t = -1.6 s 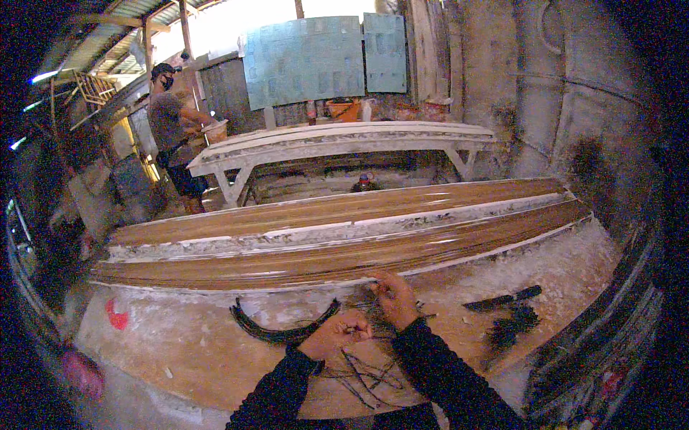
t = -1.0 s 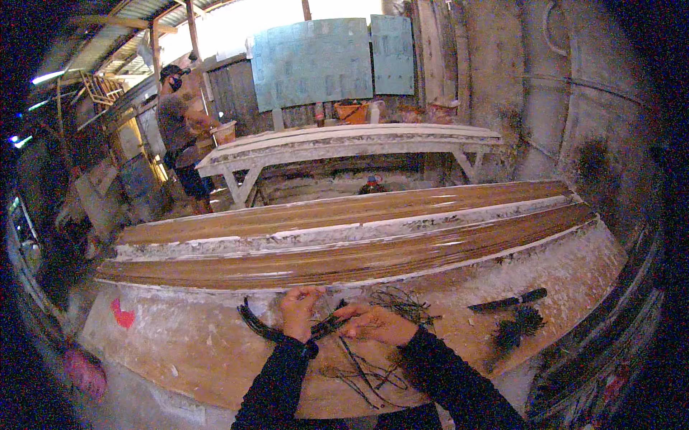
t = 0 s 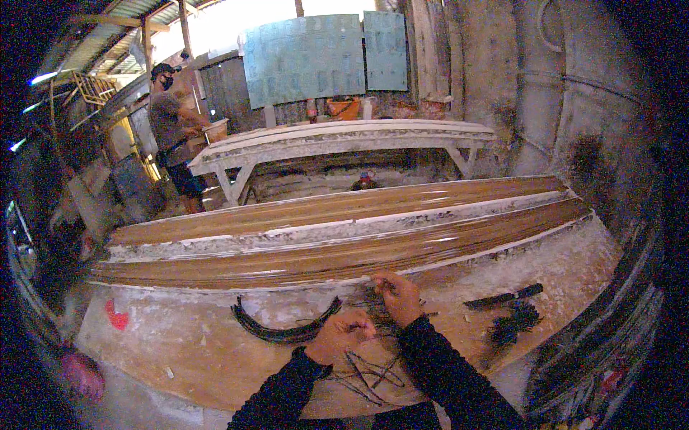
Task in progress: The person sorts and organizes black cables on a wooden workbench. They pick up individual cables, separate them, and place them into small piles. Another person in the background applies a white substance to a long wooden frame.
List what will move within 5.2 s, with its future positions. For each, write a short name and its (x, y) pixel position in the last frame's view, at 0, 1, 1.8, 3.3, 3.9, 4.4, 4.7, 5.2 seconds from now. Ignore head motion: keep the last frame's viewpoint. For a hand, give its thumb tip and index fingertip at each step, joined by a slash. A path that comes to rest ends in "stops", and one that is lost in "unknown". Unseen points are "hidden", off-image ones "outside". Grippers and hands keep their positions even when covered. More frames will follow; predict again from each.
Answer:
thin black cable strand: (372, 306) (349, 300) (333, 293) hidden hidden hidden hidden hidden
flat black cable strip: (356, 369) (356, 369) (356, 369) (359, 371) (358, 243) (342, 269) (346, 268) (344, 274)
left hand: (368, 329)/(368, 329) (335, 298)/(331, 298) (308, 283)/(307, 285) (331, 307)/(332, 303) (325, 295)/(326, 297) (342, 302)/(344, 301) stops
right hand: (378, 283)/(381, 281) (359, 306)/(364, 306) (361, 307)/(364, 305) (397, 397)/(399, 393) (365, 283)/(365, 280) (354, 302)/(352, 302) stops

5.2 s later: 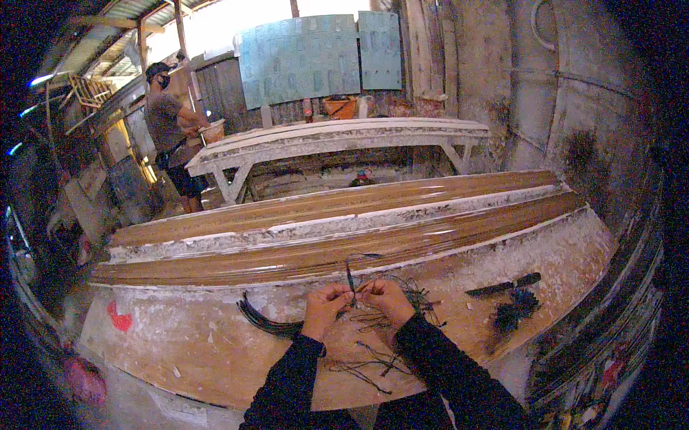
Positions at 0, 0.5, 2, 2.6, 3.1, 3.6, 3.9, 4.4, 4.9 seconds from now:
flat black cable strip: (351, 264) (357, 266) (368, 292) (341, 264) (336, 265) (313, 281) (311, 277) (318, 274) (353, 253)
left hand: (350, 296)/(351, 291) (351, 294)/(353, 293) (359, 312)/(358, 314) (344, 293)/(347, 294) (346, 294)/(350, 292) (346, 292)/(350, 291) (344, 291)/(347, 291) (346, 294)/(345, 292) (351, 294)/(342, 294)
right hand: (358, 296)/(360, 297) (357, 302)/(360, 296) (381, 272)/(377, 258) (357, 308)/(352, 300) (355, 309)/(353, 304) (361, 292)/(364, 293) (359, 295)/(356, 291) (354, 298)/(355, 303) (360, 293)/(360, 296)

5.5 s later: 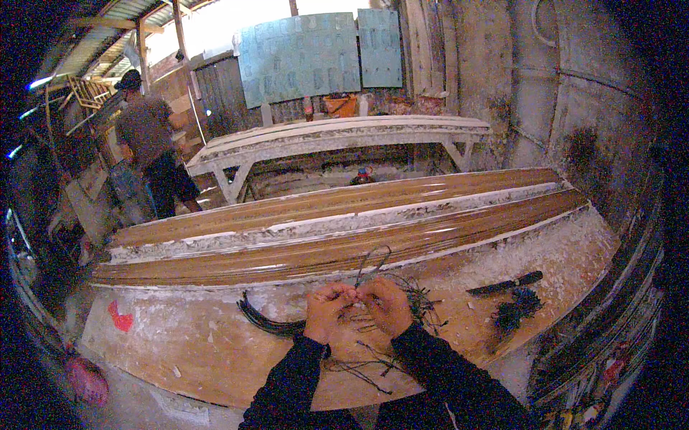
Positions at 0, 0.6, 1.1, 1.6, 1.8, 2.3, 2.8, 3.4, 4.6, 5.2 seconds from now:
flat black cable strip: (370, 261) (364, 287) (366, 293) (361, 292) (359, 291) (361, 295) (365, 305) (367, 307) (365, 299) (360, 290)

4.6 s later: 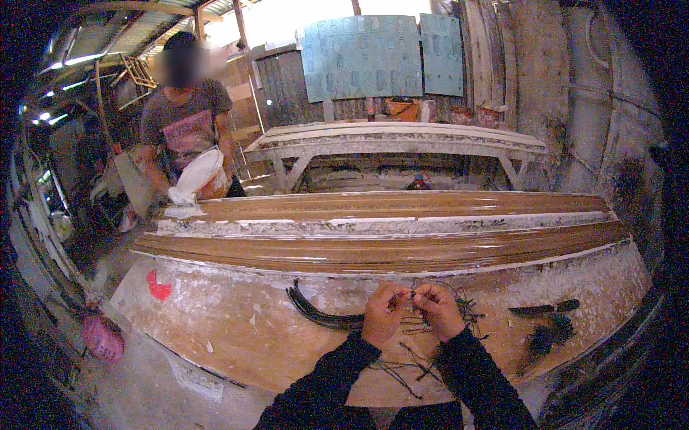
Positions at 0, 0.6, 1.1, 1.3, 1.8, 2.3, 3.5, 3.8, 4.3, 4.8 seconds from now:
flat black cable strip: (417, 302) (413, 292) (412, 293) (412, 294) (407, 297) (403, 299) stops
left hand: (409, 295)/(406, 293) (411, 296)/(408, 289) (410, 297)/(409, 292) (410, 298)/(409, 292) (409, 300)/(410, 295) (406, 300)/(406, 300) (393, 285)/(391, 287) (402, 293)/(400, 290) (397, 289)/(399, 288) (394, 286)/(394, 286)
right hand: (416, 298)/(417, 297) (418, 296)/(417, 293) (416, 297)/(418, 294) (416, 299)/(417, 296) (414, 299)/(412, 297) (411, 303)/(408, 299) (406, 303)/(405, 296) (408, 301)/(405, 302) (404, 304)/(404, 308) (401, 308)/(402, 308)

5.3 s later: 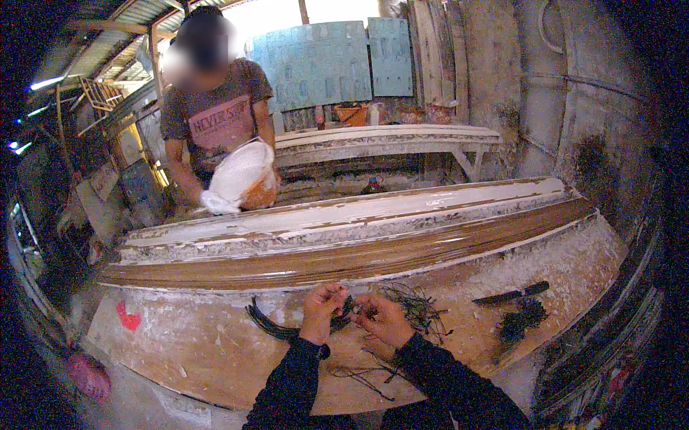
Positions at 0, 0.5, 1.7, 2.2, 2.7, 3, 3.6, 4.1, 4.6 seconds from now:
flat black cable strip: (352, 304) (370, 295) (376, 295) (357, 293) (341, 301) (359, 305) (375, 307) (347, 292) (337, 305)
left hand: (344, 293)/(342, 290) (364, 308)/(366, 294) (369, 319)/(367, 319) (333, 289)/(331, 294) (332, 289)/(330, 289) (346, 294)/(343, 296) (368, 333)/(363, 330) (326, 288)/(321, 293) (325, 290)/(323, 291)
right hand: (355, 318)/(358, 306) (380, 289)/(383, 287) (384, 291)/(388, 275) (377, 296)/(375, 293) (359, 326)/(358, 326) (367, 312)/(373, 310) (384, 288)/(389, 288) (371, 297)/(370, 297) (354, 327)/(352, 324)

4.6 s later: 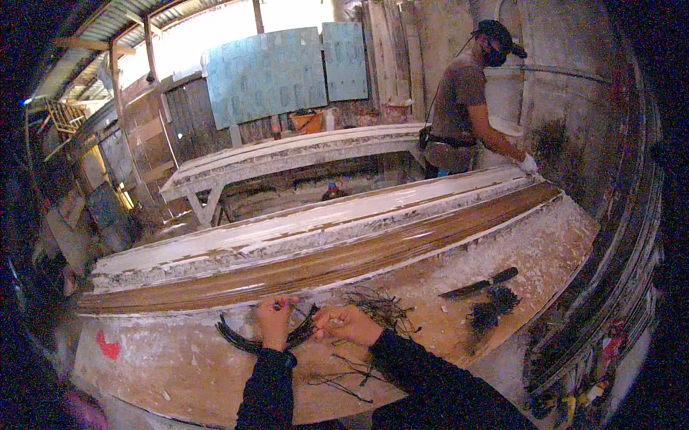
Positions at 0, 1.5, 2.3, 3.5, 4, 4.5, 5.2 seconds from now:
flat black cable strip: (301, 314) (300, 315) (337, 317) (358, 423) outside outside outside
left hand: (289, 300)/(287, 301) (291, 300)/(285, 303) (332, 339)/(331, 336) (345, 421)/(345, 422) outside outside outside
right hand: (320, 334)/(318, 331) (320, 342)/(317, 337) (343, 301)/(346, 297) (377, 425)/(375, 422) (387, 427)/(389, 419) outside (385, 419)/(391, 417)

